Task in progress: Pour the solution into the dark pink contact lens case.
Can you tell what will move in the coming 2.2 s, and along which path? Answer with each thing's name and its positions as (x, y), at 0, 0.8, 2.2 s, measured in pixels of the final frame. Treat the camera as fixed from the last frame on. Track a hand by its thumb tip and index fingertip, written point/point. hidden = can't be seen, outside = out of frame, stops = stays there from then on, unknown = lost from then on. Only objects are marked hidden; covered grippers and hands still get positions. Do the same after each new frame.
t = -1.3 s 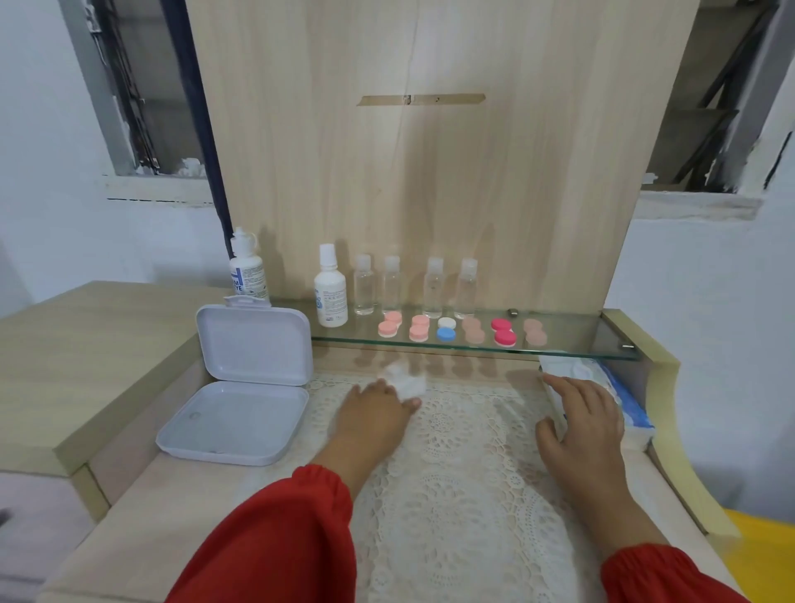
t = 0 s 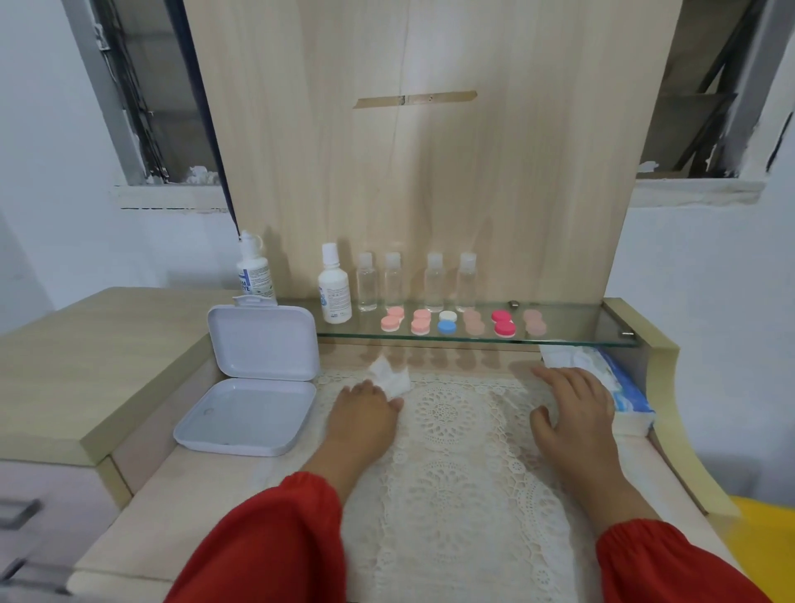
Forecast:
crumpled white tissue: (390, 378) (476, 470) outside
left hand: (383, 405)/(383, 399) (427, 481)/(467, 466) outside
right hand: (545, 412)/(534, 370) (532, 403)/(530, 372) (6, 538)/outside

